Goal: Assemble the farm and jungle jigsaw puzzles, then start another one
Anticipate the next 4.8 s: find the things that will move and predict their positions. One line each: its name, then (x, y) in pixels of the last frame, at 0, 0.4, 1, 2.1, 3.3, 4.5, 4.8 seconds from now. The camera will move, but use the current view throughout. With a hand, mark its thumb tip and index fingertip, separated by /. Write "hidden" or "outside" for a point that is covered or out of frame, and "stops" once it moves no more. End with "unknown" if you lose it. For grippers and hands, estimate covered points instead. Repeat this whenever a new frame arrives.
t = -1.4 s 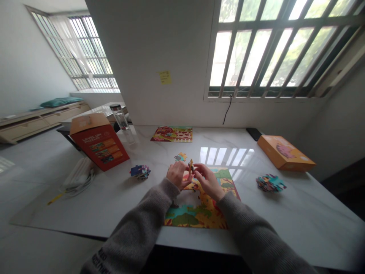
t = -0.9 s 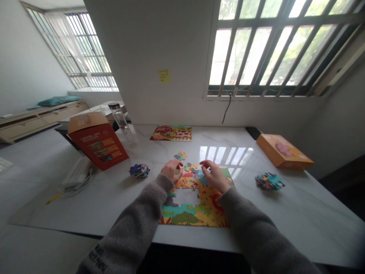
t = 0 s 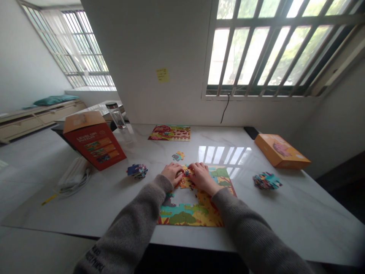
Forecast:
yellow puzzle piece with dark patch: (186, 172) (186, 173) (189, 172) (191, 172) (189, 181) (192, 192) (192, 194)
left hand: (182, 174)/(184, 174) (183, 175)/(183, 167) (185, 177)/(187, 163) (189, 180)/(189, 165) (183, 176)/(185, 173) (193, 203)/(194, 193) (193, 203)/(194, 192)
right hand: (190, 174)/(189, 170) (193, 174)/(188, 171) (194, 173)/(189, 167) (195, 167)/(195, 165) (195, 187)/(194, 180) (195, 203)/(194, 200) (198, 199)/(195, 201)

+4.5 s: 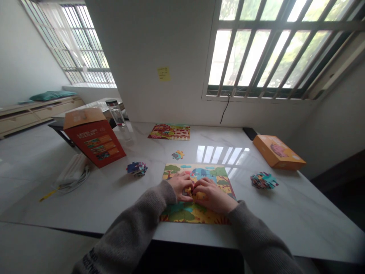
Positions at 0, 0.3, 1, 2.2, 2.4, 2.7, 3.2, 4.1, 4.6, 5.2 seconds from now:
yellow, teal and grey puzzle piece: (178, 155) (178, 155) (179, 154) (198, 184) (197, 184) (194, 183) (189, 193) (176, 197) (175, 198) hidden
left hand: (192, 201)/(193, 191) (192, 201)/(193, 191) (178, 160)/(175, 152) (191, 190)/(199, 173) (190, 189)/(195, 173) (188, 189)/(192, 172) (171, 176)/(177, 173) (173, 200)/(174, 192) (173, 197)/(173, 193) (161, 206)/(161, 189)
right hand: (194, 201)/(193, 198) (197, 197)/(194, 199) (198, 196)/(194, 194) (205, 179)/(201, 167) (205, 179)/(202, 167) (199, 188)/(196, 177) (193, 195)/(193, 187) (182, 202)/(178, 196) (183, 199)/(177, 197) (226, 198)/(219, 189)

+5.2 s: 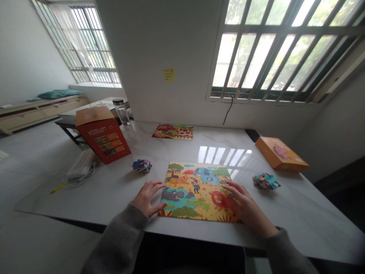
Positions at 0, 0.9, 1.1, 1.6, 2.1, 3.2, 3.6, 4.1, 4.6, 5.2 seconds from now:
jungle animal jigsaw puzzle: (199, 190) (199, 187) (199, 186) (199, 185) (199, 186) (211, 161) (210, 159) (214, 158) (220, 156) (219, 151)
left hand: (165, 202)/(165, 186) (167, 207)/(169, 189) (166, 205)/(168, 189) (165, 206)/(168, 189) (167, 206)/(169, 191) (188, 174)/(190, 169) (183, 173)/(185, 167) (187, 171)/(188, 169) (194, 167)/(194, 165) (198, 161)/(197, 161)
right hand: (229, 196)/(222, 188) (228, 215)/(223, 197) (227, 213)/(221, 196) (220, 214)/(216, 194) (220, 212)/(212, 198) (225, 181)/(215, 174) (222, 178)/(216, 172) (216, 185)/(214, 175) (219, 181)/(220, 171) (218, 173)/(220, 165)

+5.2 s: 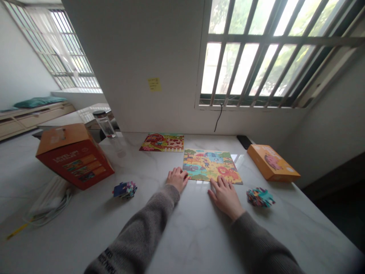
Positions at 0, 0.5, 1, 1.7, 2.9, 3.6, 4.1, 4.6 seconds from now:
jungle animal jigsaw puzzle: (209, 166) (206, 153) (203, 144) stops
left hand: (188, 178)/(187, 177) (188, 163)/(188, 164) (190, 162)/(190, 157) (189, 160)/(187, 155) (186, 173)/(185, 165) (173, 192)/(174, 181) (176, 203)/(179, 198) (134, 196)/(130, 176)
right hand: (210, 190)/(212, 180) (206, 172)/(208, 164) (203, 160)/(204, 154) (202, 156)/(203, 150) (200, 172)/(202, 164) (204, 192)/(205, 181) stops

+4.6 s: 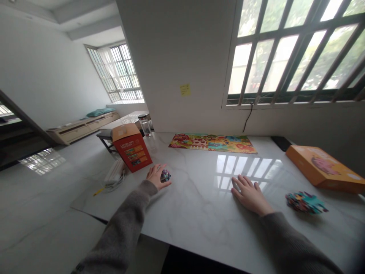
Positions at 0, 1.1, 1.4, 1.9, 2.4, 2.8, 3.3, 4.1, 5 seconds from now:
stack of blue and purple puzzle pieces: (164, 176) (223, 184) (218, 184) stops
dark blue corner puzzle piece: hidden hidden (218, 181) (218, 181) (223, 175) (220, 176) (223, 178) (196, 167) (196, 170)
left hand: (169, 181)/(166, 165) (220, 192)/(226, 173) (215, 189)/(215, 171) (216, 188)/(216, 177) (219, 187)/(218, 172) (220, 183)/(216, 173) (218, 180)/(222, 174) (195, 171)/(192, 164) (200, 174)/(201, 166)
right hand: (235, 188)/(234, 179) (235, 189)/(233, 179) (236, 180)/(231, 173) (223, 188)/(221, 181) (224, 182)/(228, 174) (221, 180)/(225, 178) (229, 177)/(226, 173) (230, 182)/(225, 179) (224, 188)/(223, 178)

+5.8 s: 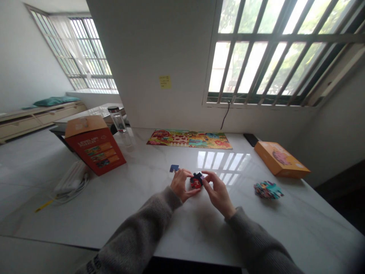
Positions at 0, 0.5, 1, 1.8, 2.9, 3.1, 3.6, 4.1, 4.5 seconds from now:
red and navy puzzle piece: (197, 180) (199, 179) (180, 181) (171, 183) (173, 178) stops
teal and purple puzzle piece: hidden hidden (198, 179) (198, 179) (191, 185) (185, 212) (185, 215) stops
light blue patterned puzzle piece: hidden hidden hidden hidden hidden (198, 179) (198, 179) (204, 176) (201, 209)
left hand: (199, 189)/(193, 177) (192, 181)/(193, 175) (176, 187)/(177, 176) (165, 189)/(167, 180) (170, 184)/(170, 176) (170, 184)/(170, 176) (170, 183)/(170, 176) (169, 183)/(170, 176) (175, 180)/(177, 175)
right hand: (204, 179)/(202, 173) (202, 180)/(201, 179) (209, 177)/(207, 172) (204, 182)/(201, 175) (198, 193)/(194, 185) (193, 217)/(186, 212) (203, 185)/(201, 180) (209, 183)/(211, 178) (210, 215)/(205, 215)

